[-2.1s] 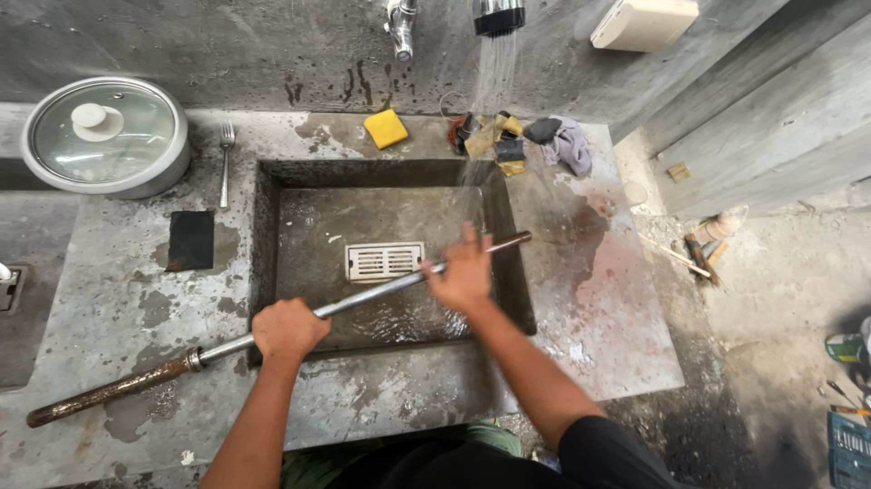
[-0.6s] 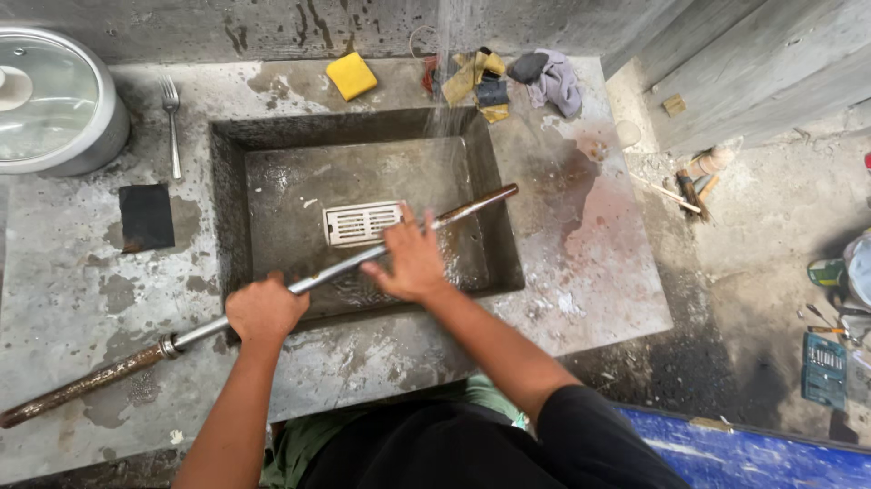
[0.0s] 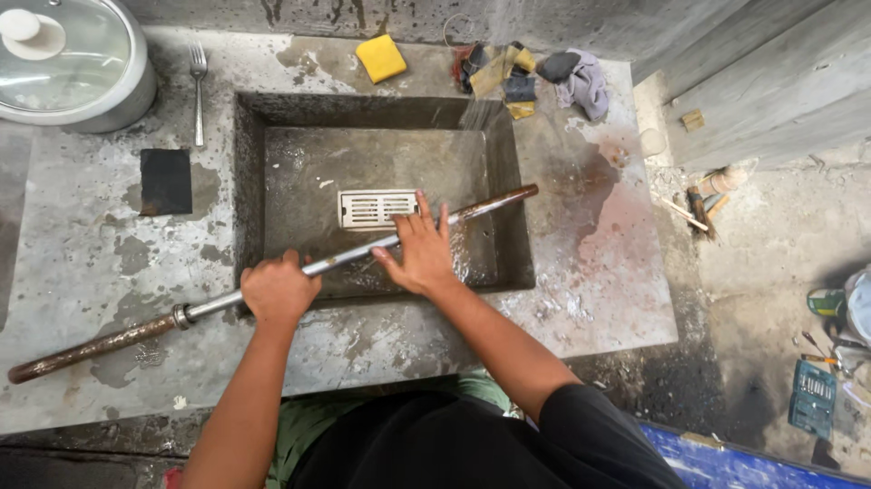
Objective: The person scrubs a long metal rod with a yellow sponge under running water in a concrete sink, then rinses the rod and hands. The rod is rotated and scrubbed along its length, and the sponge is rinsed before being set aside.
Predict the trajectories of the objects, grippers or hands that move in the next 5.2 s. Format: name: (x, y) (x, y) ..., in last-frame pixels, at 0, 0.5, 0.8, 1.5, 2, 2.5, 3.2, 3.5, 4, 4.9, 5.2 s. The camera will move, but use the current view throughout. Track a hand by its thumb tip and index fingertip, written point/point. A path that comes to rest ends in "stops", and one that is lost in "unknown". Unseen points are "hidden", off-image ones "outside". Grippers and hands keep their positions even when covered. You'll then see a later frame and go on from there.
long rusty metal rod: (276, 283) (281, 281) (290, 282) (324, 274) (327, 272) (331, 269) (336, 266) (334, 268) (333, 267) (338, 261) (340, 259)
left hand: (309, 252)/(295, 265) (309, 255)/(295, 270) (329, 275)/(300, 270) (470, 234)/(480, 212) (469, 238)/(486, 216) (442, 247)/(456, 225) (450, 244)/(465, 224) (472, 237)/(486, 217) (482, 234)/(496, 213) (463, 237)/(476, 218) (440, 244)/(452, 225)
right hand: (385, 241)/(409, 212) (414, 232)/(443, 211) (428, 234)/(443, 203) (517, 192)/(531, 165) stops

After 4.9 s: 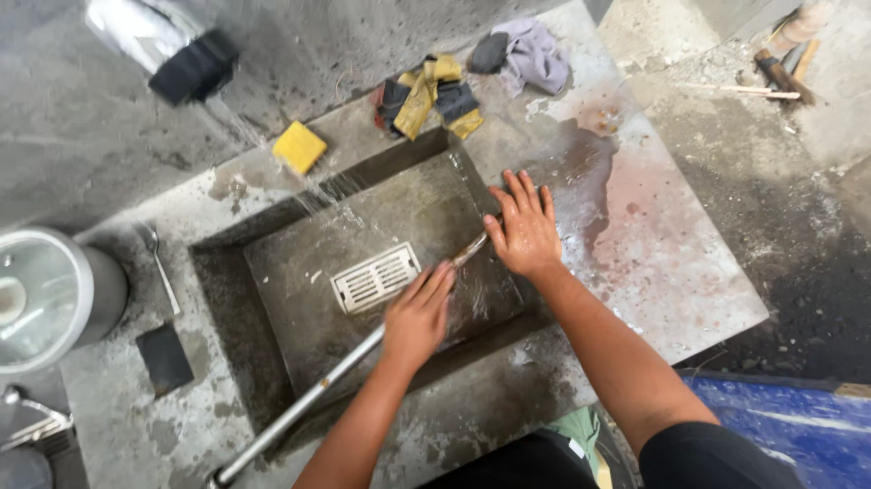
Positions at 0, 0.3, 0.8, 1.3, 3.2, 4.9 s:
black and chrome spray faucet head: (188, 65) (188, 65) (188, 65) (188, 65) (247, 69) hidden
left hand: (446, 297)/(451, 272) (425, 315)/(429, 290) (421, 323)/(426, 298) (427, 294)/(426, 269) (457, 314)/(458, 288) (457, 314)/(458, 288)
right hand: (488, 219)/(494, 187) (487, 218)/(494, 186) (487, 221)/(494, 191) (484, 219)/(488, 187) (263, 22)/(306, 38) (427, 147)/(412, 113)

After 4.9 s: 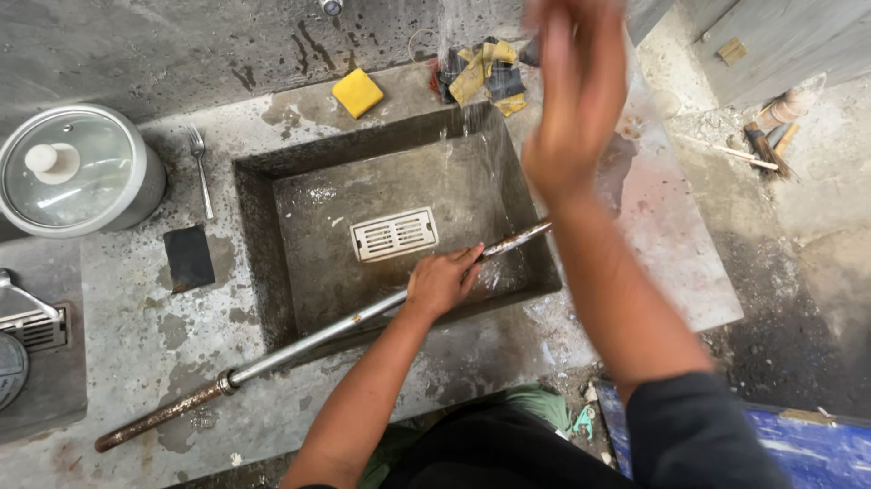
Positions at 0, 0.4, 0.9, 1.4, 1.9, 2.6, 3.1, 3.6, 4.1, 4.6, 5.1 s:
long rusty metal rod: (347, 323) (348, 320) (349, 319) (349, 310) stops
left hand: (477, 269)/(482, 247) (476, 269)/(478, 247) (473, 260)/(476, 241) (460, 252)/(464, 227) (487, 241)/(498, 216) (462, 256)/(475, 233) (447, 263)/(464, 237) (450, 264)/(462, 239) (463, 259)/(473, 234) (489, 240)/(498, 217) (492, 225)/(498, 203)
right hand: (561, 51)/(553, 25) (565, 186)/(574, 170) (585, 188)/(585, 176) (542, 170)/(572, 145) (539, 175)/(547, 144) stops

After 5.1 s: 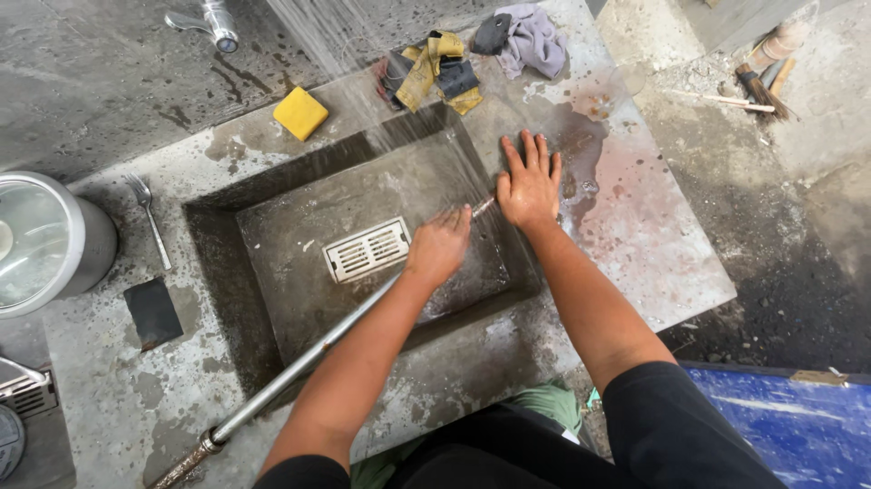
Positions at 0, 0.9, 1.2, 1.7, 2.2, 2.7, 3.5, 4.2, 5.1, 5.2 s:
left hand: (462, 230)/(464, 206) (438, 273)/(446, 247) (469, 242)/(478, 217) (429, 281)/(437, 253) (434, 276)/(445, 249) (468, 245)/(477, 217) (448, 259)/(459, 233) (445, 263)/(458, 237) (445, 258)/(441, 231) (465, 246)/(462, 219)

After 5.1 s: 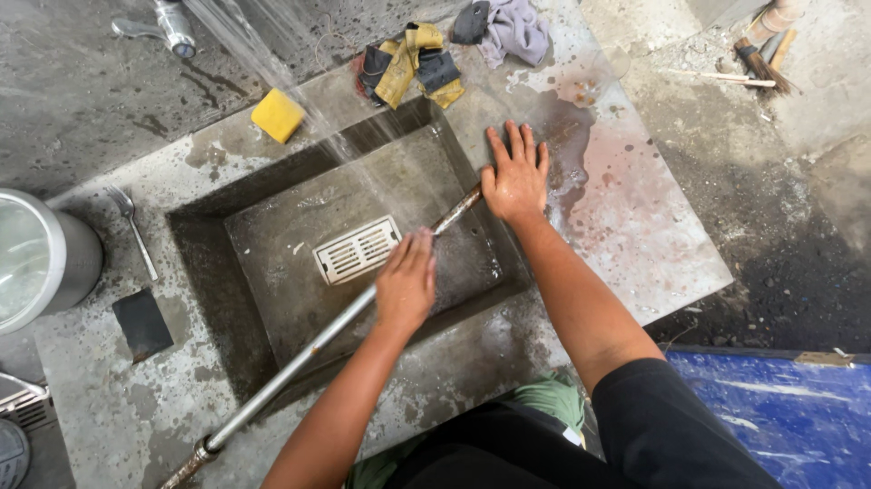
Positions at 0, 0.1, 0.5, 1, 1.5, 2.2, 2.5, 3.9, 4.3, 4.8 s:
left hand: (432, 256)/(427, 228) (452, 242)/(448, 215) (421, 267)/(424, 241) (450, 245)/(453, 218) (467, 227)/(472, 198) (465, 228)/(469, 201) (403, 286)/(407, 257) (437, 254)/(443, 228) (442, 241)/(447, 220) (469, 213)/(476, 190)

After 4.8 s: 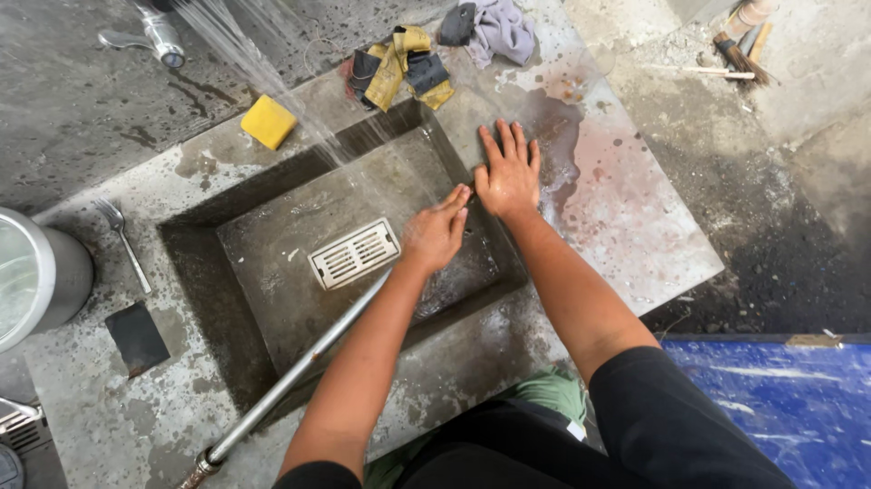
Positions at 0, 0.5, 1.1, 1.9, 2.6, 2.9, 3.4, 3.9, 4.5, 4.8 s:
long rusty metal rod: (316, 353) (320, 348) (319, 350) (307, 335) (310, 340) (312, 333) stops
left hand: (463, 212)/(468, 190) (448, 230)/(452, 206) (421, 266)/(425, 241) (423, 248)/(426, 218) (420, 253)/(423, 225) (409, 264)/(411, 237) (394, 270)/(399, 246) (408, 256)/(413, 230) stops

